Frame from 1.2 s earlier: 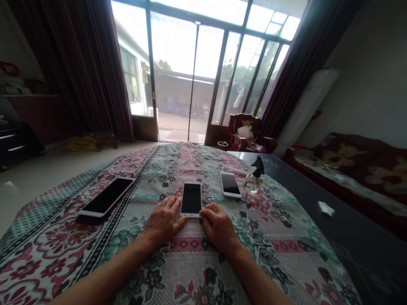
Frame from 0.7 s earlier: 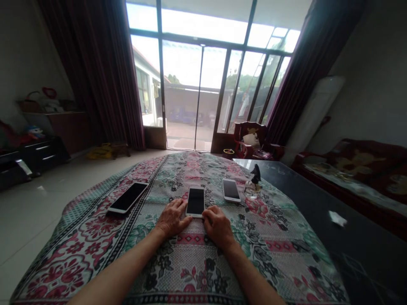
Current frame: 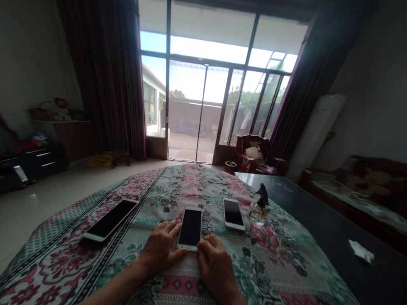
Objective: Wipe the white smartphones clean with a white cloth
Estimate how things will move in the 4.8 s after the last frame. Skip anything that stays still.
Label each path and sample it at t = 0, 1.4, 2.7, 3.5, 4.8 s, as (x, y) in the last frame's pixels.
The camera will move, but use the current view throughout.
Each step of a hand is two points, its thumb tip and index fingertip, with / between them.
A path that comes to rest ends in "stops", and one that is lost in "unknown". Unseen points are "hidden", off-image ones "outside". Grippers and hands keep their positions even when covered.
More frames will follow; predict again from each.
left hand: (186, 248)/(184, 224) (178, 245)/(184, 227) (177, 246)/(185, 227) (177, 246)/(185, 226) (181, 244)/(184, 226)
right hand: (203, 248)/(198, 250) (186, 245)/(186, 252) (195, 244)/(193, 249) (202, 232)/(198, 230) (202, 231)/(197, 232)

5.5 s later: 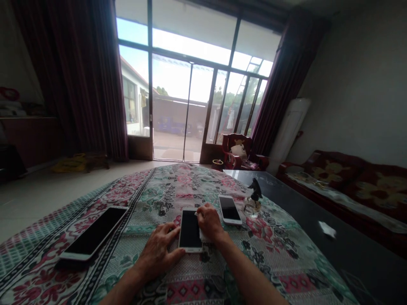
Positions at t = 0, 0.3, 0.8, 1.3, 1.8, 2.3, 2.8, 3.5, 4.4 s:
small white cloth: (197, 214) (197, 212) (192, 216) (187, 221) hidden hidden hidden (190, 227) hidden
right hand: (201, 212)/(196, 215) (202, 211)/(196, 212) (202, 210)/(196, 210) (190, 219)/(187, 226) (193, 206)/(192, 211) (186, 229)/(183, 235) (184, 209)/(183, 215) (193, 225)/(190, 229) (197, 249)/(193, 257)

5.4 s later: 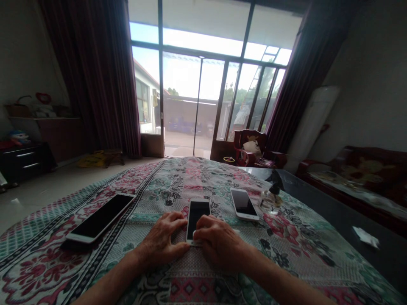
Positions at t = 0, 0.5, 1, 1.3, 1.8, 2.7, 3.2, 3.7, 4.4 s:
small white cloth: hidden hidden hidden hidden hidden (202, 206) (203, 214) (202, 228) (194, 224)
right hand: (203, 242)/(196, 249) (200, 197)/(198, 203) (193, 207)/(191, 211) (192, 203)/(191, 209) (192, 238)/(188, 243) (205, 206)/(202, 211) (207, 213)/(201, 218) (210, 230)/(201, 232) (199, 227)/(194, 230)

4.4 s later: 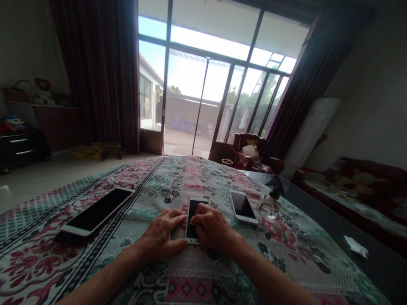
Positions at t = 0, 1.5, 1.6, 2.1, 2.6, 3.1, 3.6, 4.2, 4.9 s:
small white cloth: (193, 223) (192, 207) (191, 214) (198, 222) (194, 202) (193, 230) (198, 202) (193, 207) (197, 224)
right hand: (198, 227)/(192, 229) (200, 211)/(191, 213) (201, 217)/(191, 219) (209, 220)/(197, 224) (201, 205)/(194, 206) (202, 235)/(192, 238) (204, 204)/(198, 204) (200, 208)/(192, 210) (206, 227)/(195, 231)

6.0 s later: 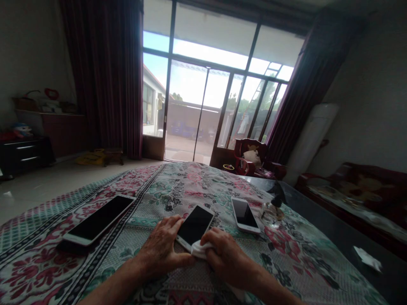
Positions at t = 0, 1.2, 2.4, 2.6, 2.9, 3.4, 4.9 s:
small white cloth: (200, 249) (188, 233) (198, 221) (188, 234) (209, 234) (195, 247) (204, 223)
left hand: (191, 258)/(188, 221) (184, 257)/(187, 228) (185, 256)/(186, 228) (184, 256)/(186, 227) (185, 257)/(186, 227) (186, 254)/(187, 228) (180, 253)/(183, 225)
right hand: (213, 251)/(202, 247) (194, 238)/(189, 242) (203, 225)/(197, 224) (194, 240)/(187, 244) (213, 234)/(208, 239) (201, 248)/(198, 256) (207, 225)/(204, 227)

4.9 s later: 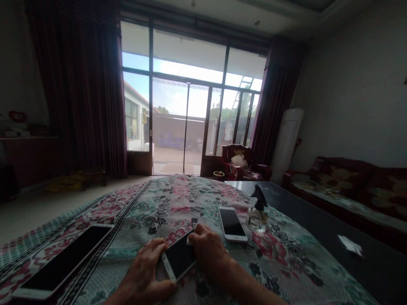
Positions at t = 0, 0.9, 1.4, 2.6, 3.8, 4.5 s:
left hand: (165, 282)/(168, 248) (166, 279)/(169, 247) (167, 274)/(167, 246) (169, 272)/(167, 246) (169, 271)/(167, 247) (167, 269)/(167, 248)
right hand: (194, 242)/(191, 245) (190, 241)/(183, 241) (194, 238)/(189, 240) unknown

